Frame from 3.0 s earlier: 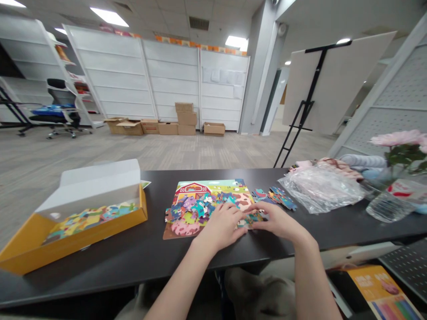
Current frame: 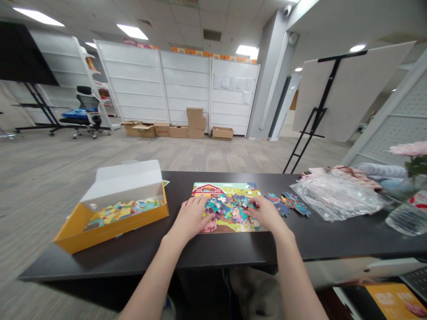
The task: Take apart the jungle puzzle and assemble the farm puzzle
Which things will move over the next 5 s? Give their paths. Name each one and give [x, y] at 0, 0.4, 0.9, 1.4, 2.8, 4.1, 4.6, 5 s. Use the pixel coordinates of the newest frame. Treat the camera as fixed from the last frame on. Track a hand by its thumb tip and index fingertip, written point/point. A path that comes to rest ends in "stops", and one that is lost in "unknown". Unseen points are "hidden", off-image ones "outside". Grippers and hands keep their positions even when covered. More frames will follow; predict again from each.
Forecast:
teal and white puzzle piece: hidden hidden [223, 200] [216, 208] [251, 218] [250, 222] stops
left hand: [212, 213]/[210, 200] [213, 211]/[212, 200] [204, 209]/[202, 198] [211, 200]/[211, 196] [244, 218]/[248, 213] [221, 212]/[224, 200] [217, 214]/[218, 197] [206, 212]/[203, 198]
right hand: [249, 209]/[248, 206] [245, 198]/[245, 197] [223, 201]/[224, 200] [224, 211]/[218, 201] [260, 229]/[256, 217] [266, 206]/[264, 208] [249, 201]/[248, 198] [250, 206]/[252, 201]

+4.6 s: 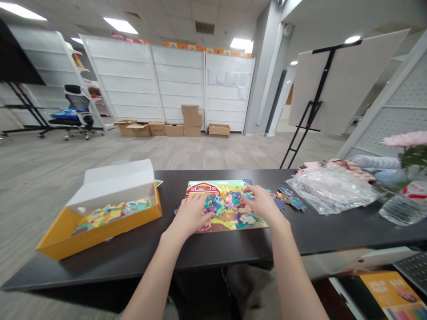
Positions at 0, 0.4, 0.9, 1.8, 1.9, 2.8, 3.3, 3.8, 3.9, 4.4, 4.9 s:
teal puzzle piece: hidden hidden hidden [227, 224] [226, 224] [185, 200] [181, 200] [177, 201] stops
dark multicolored puzzle piece: hidden hidden hidden hidden hidden hidden hidden hidden hidden [236, 198] [255, 191]
left hand: [212, 212]/[213, 195] [201, 211]/[198, 197] [202, 207]/[197, 196] [224, 229]/[230, 222] [223, 229]/[229, 222] [188, 207]/[190, 195] [190, 201]/[191, 197] [218, 213]/[215, 201] [216, 213]/[213, 202] [208, 213]/[207, 200] [209, 217]/[209, 203]
right hand: [244, 198]/[244, 195] [247, 203]/[248, 198] [249, 202]/[250, 197] [247, 220]/[245, 214] [248, 220]/[246, 214] [250, 204]/[250, 199] [254, 203]/[254, 201] [249, 199]/[250, 197] [242, 198]/[244, 196] [233, 204]/[234, 195] [257, 192]/[255, 191]

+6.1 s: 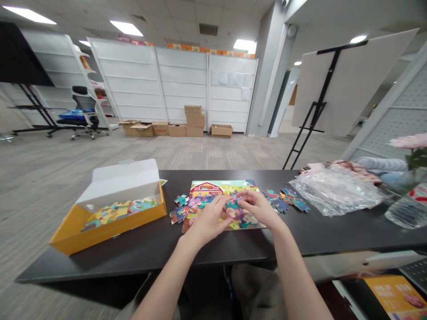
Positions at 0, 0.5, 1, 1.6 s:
teal and pink puzzle piece: [232, 204] [231, 203] [192, 187] [191, 194]
left hand: [231, 216]/[235, 200] [230, 206]/[227, 197] [191, 184]/[190, 180] [187, 188]/[190, 188]
right hand: [237, 202]/[236, 198] [235, 203]/[239, 203] [248, 196]/[248, 197] [260, 199]/[260, 201]

